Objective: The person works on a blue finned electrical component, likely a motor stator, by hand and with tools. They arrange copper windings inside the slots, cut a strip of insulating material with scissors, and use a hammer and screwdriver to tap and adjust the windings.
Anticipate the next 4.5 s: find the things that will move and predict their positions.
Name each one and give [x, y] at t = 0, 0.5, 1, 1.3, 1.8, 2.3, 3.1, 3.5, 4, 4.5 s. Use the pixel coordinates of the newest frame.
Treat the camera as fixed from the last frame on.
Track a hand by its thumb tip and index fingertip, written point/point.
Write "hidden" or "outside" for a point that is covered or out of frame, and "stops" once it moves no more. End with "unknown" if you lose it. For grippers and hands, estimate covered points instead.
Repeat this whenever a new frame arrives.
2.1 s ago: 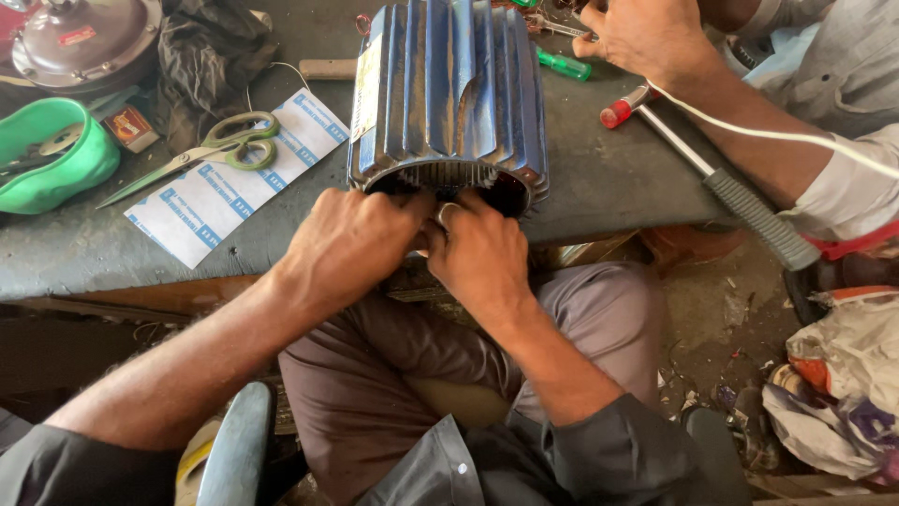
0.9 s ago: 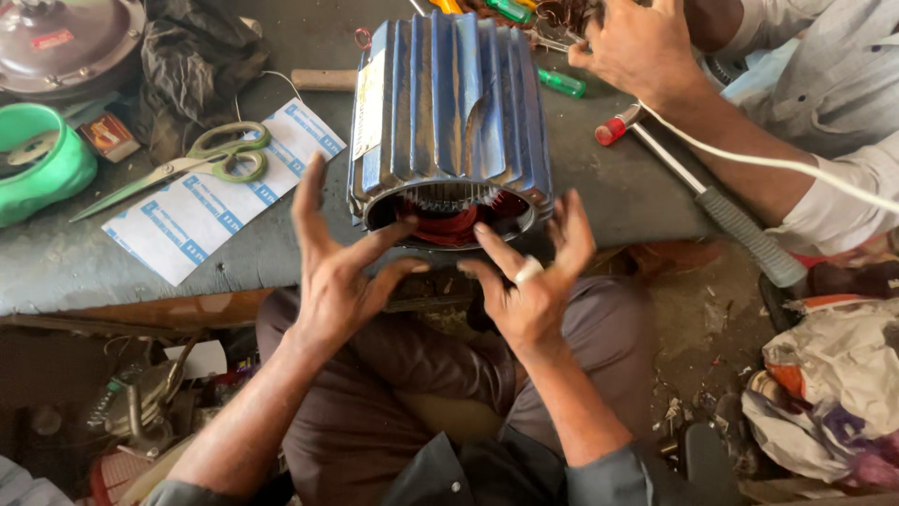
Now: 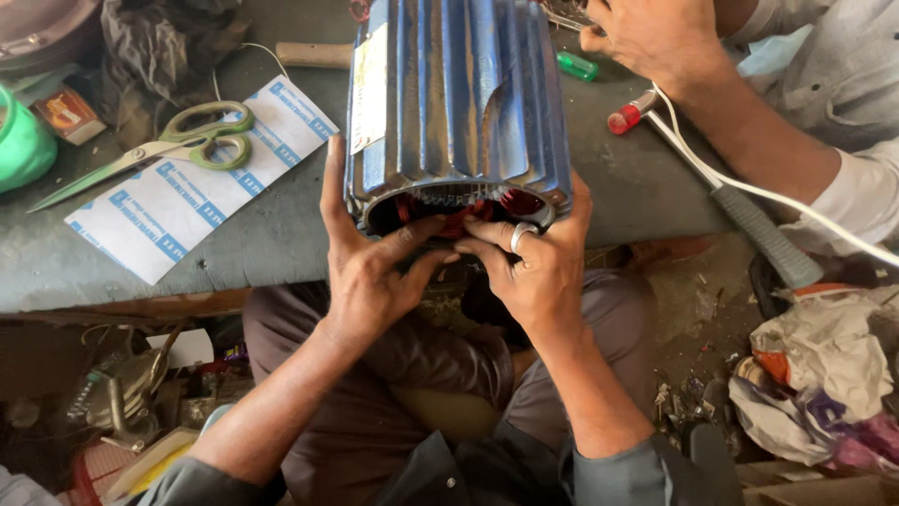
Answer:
blue finned motor stator with copper windings: [457, 112] [472, 128] [462, 124] [465, 124] [459, 125] [452, 124] [454, 123] [468, 121] [470, 124] [454, 122]
red-tipped mallet with grey grip: [714, 183] [714, 183] [714, 183] [714, 183] [720, 193] [636, 321] [515, 286] [511, 283] [480, 293] [498, 277]
left hand: [450, 248]/[437, 208] [439, 261]/[397, 229] [420, 225]/[359, 185] [443, 235]/[354, 166] [444, 240]/[340, 178] [435, 236]/[334, 185] [433, 240]/[336, 189] [431, 241]/[344, 188] [446, 241]/[347, 191] [427, 238]/[339, 187]
right hand: [461, 241]/[473, 215] [473, 255]/[491, 230] [470, 242]/[482, 229] [511, 259]/[527, 241] [693, 182]/[704, 162] [631, 320]/[627, 300] [556, 315]/[514, 266] [503, 308]/[498, 281] [494, 305]/[464, 274] [512, 299]/[496, 269]

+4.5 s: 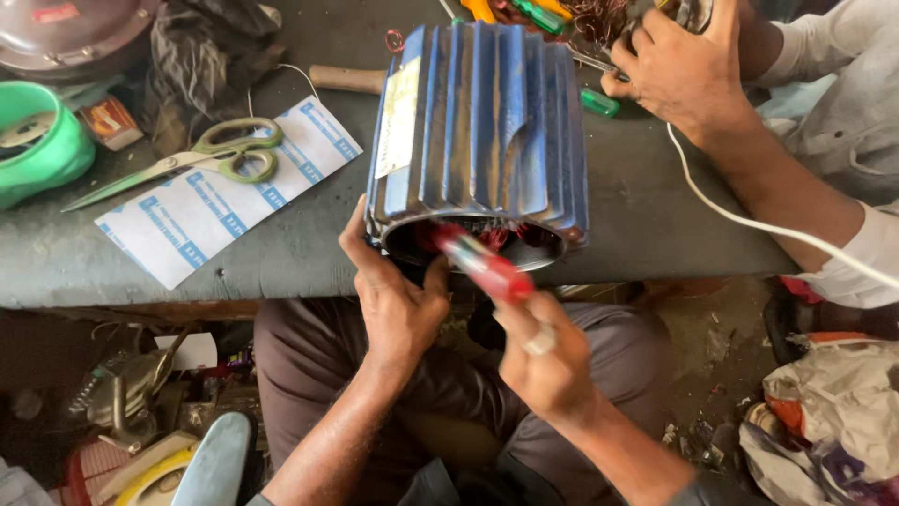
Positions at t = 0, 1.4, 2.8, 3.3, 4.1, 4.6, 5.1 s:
blue finned motor stator with copper windings: [478, 141] [482, 143] [431, 166] [393, 139] [407, 135] stops
red-tipped mallet with grey grip: [508, 291] [600, 344] [712, 227] stops
left hand: [441, 249]/[364, 193] [459, 263]/[416, 240] [353, 41]/[378, 27] [282, 143]/[309, 135] [280, 193]/[258, 178] [387, 289]/[404, 245] [391, 286]/[401, 251]
right hand: [520, 315]/[507, 283] [625, 352]/[599, 320] [495, 292]/[561, 195] [564, 65]/[521, 31] [471, 292]/[466, 254] [437, 277]/[427, 251] [444, 265]/[425, 250]

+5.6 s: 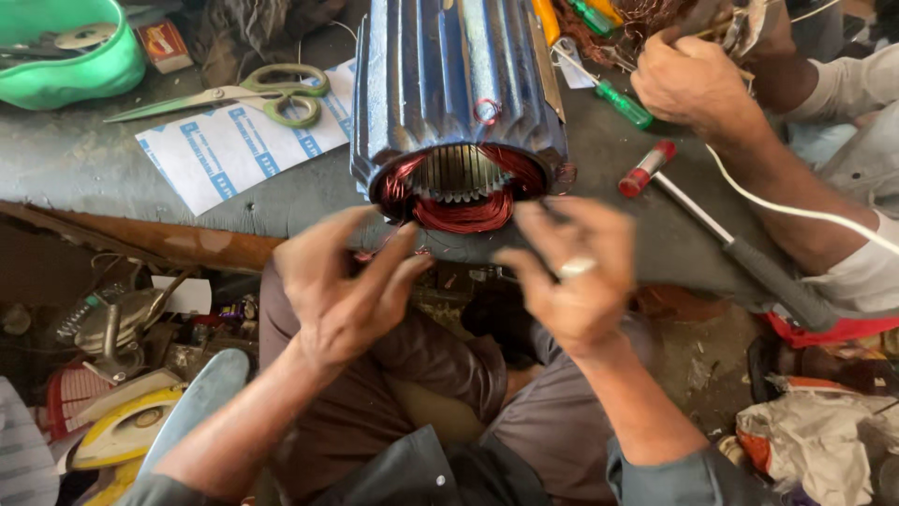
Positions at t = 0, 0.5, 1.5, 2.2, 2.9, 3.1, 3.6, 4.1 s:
left hand: [422, 248]/[409, 220] [455, 229]/[436, 212] [442, 283]/[453, 271] [447, 258]/[452, 236] [413, 266]/[429, 244] [426, 272]/[442, 245] [432, 253]/[458, 226] [440, 245]/[458, 220]
right hand: [500, 236]/[515, 203] [492, 226]/[497, 204] [477, 270]/[471, 248] [515, 269]/[516, 251] [472, 234]/[476, 210] [459, 225]/[472, 217] [461, 260]/[472, 213] [486, 230]/[473, 217]

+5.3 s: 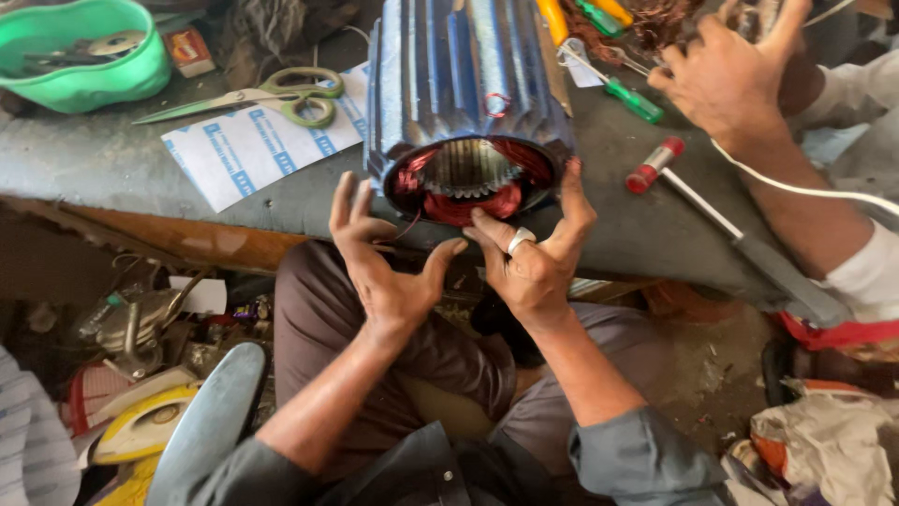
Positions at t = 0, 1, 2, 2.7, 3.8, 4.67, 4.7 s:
red-tipped mallet with grey grip: [736, 236] [546, 265] [567, 243] [492, 246] [570, 275] [703, 247] [700, 240]
left hand: [458, 228]/[387, 201] [466, 218]/[356, 154] [469, 217]/[355, 159] [457, 216]/[363, 165] [454, 227]/[459, 213] [470, 232]/[471, 219] [468, 230]/[470, 219]
right hand: [474, 222]/[485, 211] [561, 260]/[536, 237] [557, 249]/[544, 224] [489, 256]/[479, 235] [574, 265]/[551, 236] [653, 220]/[641, 188] [644, 216]/[637, 182]

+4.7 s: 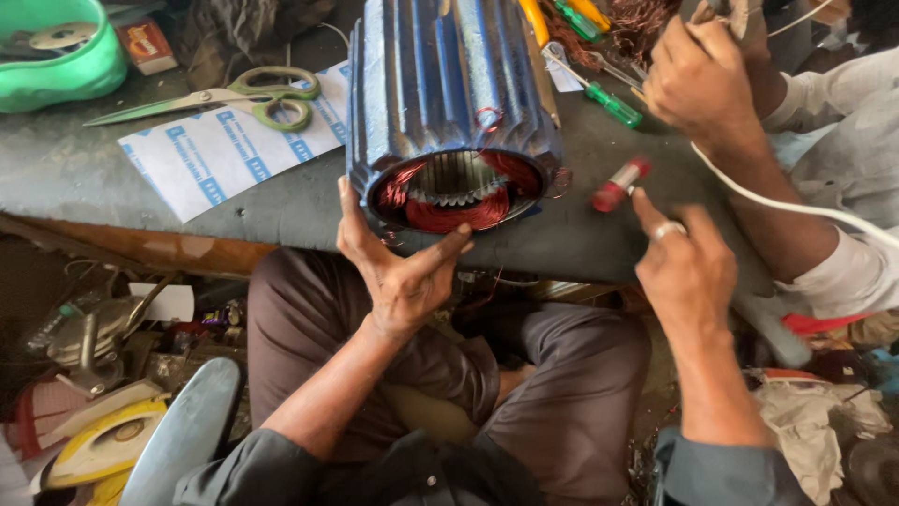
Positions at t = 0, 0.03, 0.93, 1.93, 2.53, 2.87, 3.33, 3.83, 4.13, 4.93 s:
left hand: [460, 243]/[462, 230] [458, 241]/[461, 230] [446, 232]/[444, 223] [531, 265]/[542, 254] [529, 251]/[541, 236] [532, 256]/[535, 241] [527, 264]/[533, 250] [521, 290]/[536, 260] [532, 262]/[542, 225] [410, 170]/[412, 136]
right hand: [644, 233]/[632, 201] [635, 229]/[629, 195] [480, 227]/[570, 162] [572, 257]/[566, 249] [538, 250]/[523, 251] [551, 240]/[572, 239] [543, 246]/[532, 239] [575, 173]/[587, 159] [603, 196]/[614, 179] [594, 210]/[603, 206]

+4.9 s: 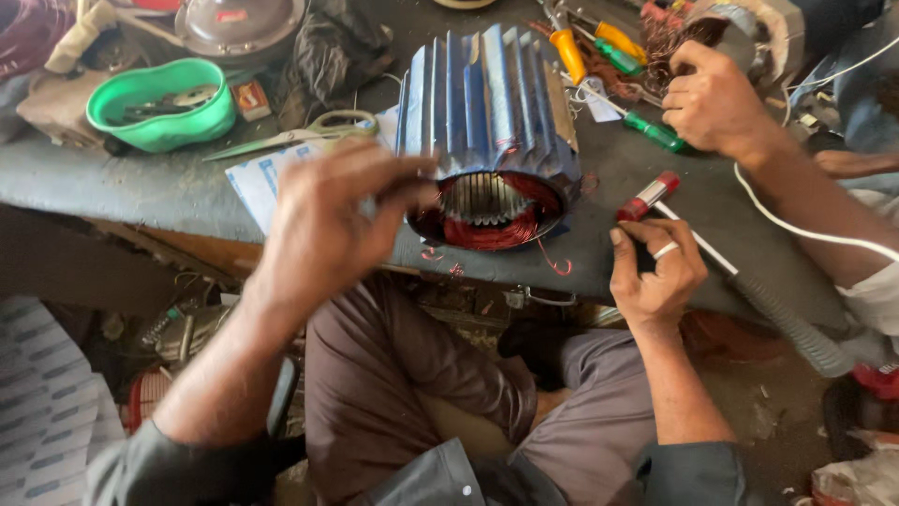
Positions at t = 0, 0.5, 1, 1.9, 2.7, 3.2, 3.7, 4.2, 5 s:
blue finned motor stator with copper windings: [486, 136] [486, 136] [486, 136] [486, 136] [489, 147] [519, 155] [544, 162] [545, 168] [550, 156]
left hand: [425, 191]/[425, 163] [434, 260]/[393, 236] [384, 224]/[393, 218] [441, 269]/[415, 252] [511, 45]/[494, 41] unknown
right hand: [618, 229]/[627, 225] [612, 233]/[621, 228] [609, 232]/[617, 226] [606, 231]/[611, 225] [645, 233]/[643, 216] [583, 273]/[615, 237] [513, 288]/[550, 229] [532, 271]/[549, 234] [526, 277]/[548, 226]

